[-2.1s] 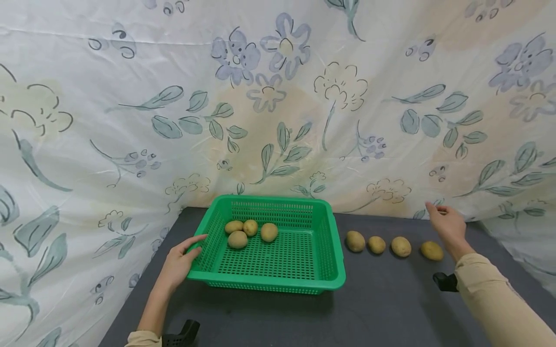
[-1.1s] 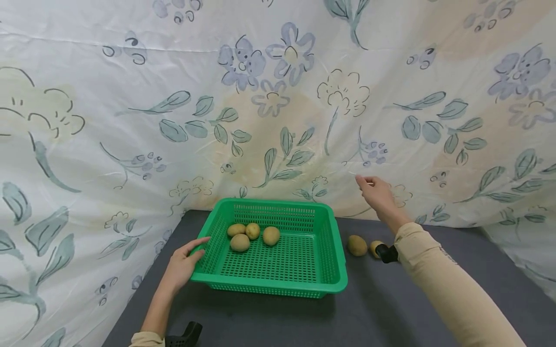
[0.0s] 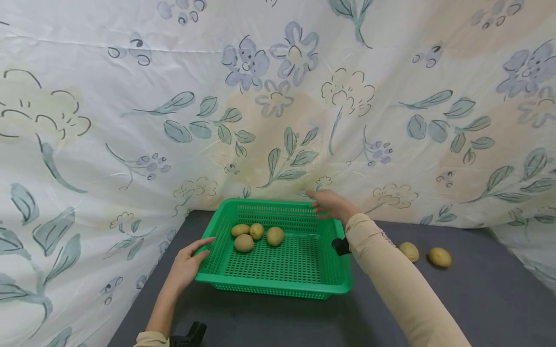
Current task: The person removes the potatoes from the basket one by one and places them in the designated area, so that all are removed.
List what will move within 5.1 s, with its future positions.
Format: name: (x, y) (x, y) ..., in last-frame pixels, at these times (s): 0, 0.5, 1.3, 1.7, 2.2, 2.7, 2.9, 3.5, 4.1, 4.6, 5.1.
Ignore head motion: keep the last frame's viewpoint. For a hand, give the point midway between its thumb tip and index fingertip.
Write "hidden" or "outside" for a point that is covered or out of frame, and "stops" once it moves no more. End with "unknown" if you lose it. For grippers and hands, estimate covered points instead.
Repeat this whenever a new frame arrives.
yellow-brown potato: (275, 236) (275, 236) (275, 236) (275, 236) (275, 236) (273, 235) (273, 235) (271, 234) (271, 235) (272, 235) (271, 226)
right hand: (311, 192) (299, 206) (290, 218) (287, 221) (282, 227) (277, 230) (274, 230) (272, 233) (272, 234) (272, 234) (271, 223)

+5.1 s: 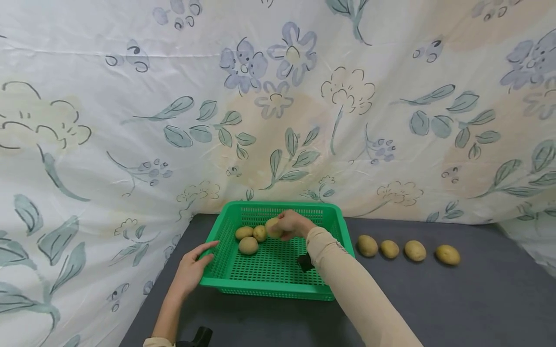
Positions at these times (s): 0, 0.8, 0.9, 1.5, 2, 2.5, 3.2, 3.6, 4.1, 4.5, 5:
yellow-brown potato: (275, 227) (289, 219) (292, 218) (308, 211) (320, 209) (336, 208) (356, 214) (367, 223) (370, 236) (371, 244) (372, 253)
right hand: (275, 225) (289, 216) (293, 215) (311, 207) (322, 205) (339, 204) (360, 210) (372, 218) (375, 230) (377, 237) (375, 248)

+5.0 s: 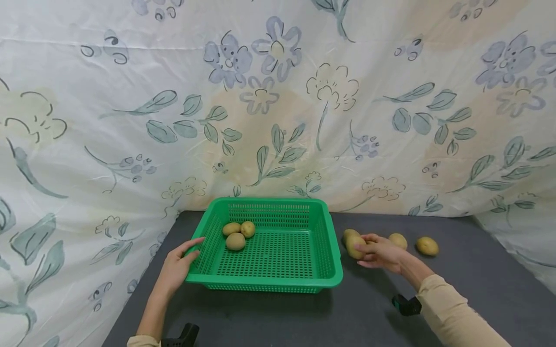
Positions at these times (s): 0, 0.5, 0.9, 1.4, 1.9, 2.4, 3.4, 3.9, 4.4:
yellow-brown potato: (356, 247) (357, 255) (356, 259) (356, 261) stops
right hand: (359, 242) (360, 251) (360, 255) (358, 258) (359, 253) (363, 251) (376, 236) (373, 218) (356, 202)

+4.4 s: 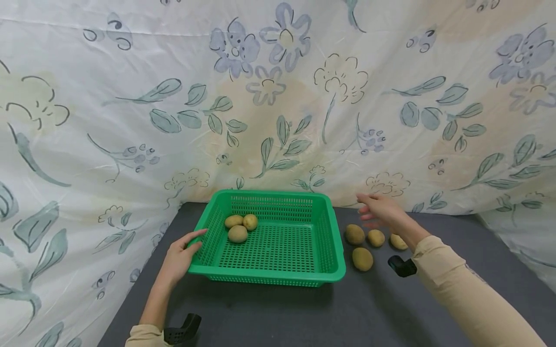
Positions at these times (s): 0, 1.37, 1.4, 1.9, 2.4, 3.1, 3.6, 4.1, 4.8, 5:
right hand: (361, 197) (313, 188) (312, 188) (298, 193) (289, 197) (268, 206) (260, 214) (253, 222) (239, 226) (238, 230)

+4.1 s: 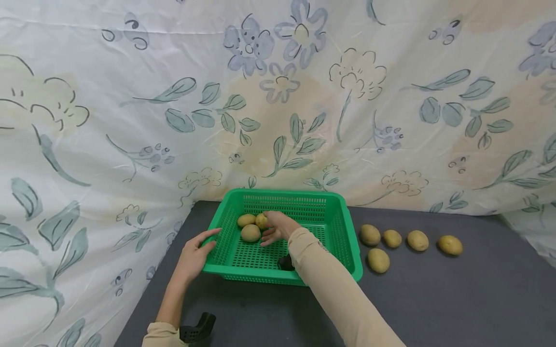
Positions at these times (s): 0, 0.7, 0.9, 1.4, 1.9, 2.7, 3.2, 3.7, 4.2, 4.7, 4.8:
yellow-brown potato: (250, 233) (249, 236) (249, 236) (249, 236) (249, 231) (273, 203) (289, 195) (307, 187) (336, 189) (357, 199) (360, 201)
right hand: (265, 221) (251, 225) (251, 229) (249, 232) (249, 226) (277, 197) (295, 189) (315, 182) (344, 184) (367, 193) (370, 195)

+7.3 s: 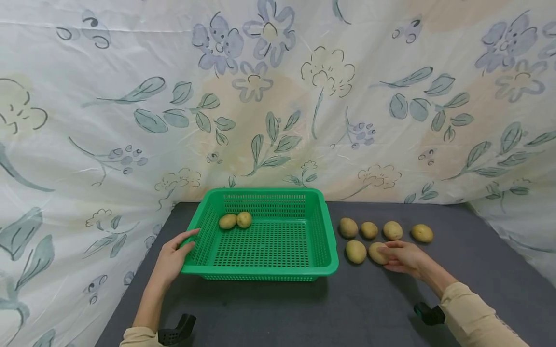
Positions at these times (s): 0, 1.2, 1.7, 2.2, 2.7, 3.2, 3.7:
right hand: (386, 247) (398, 246) (400, 201) (353, 170) (321, 159) (295, 163) (280, 183)

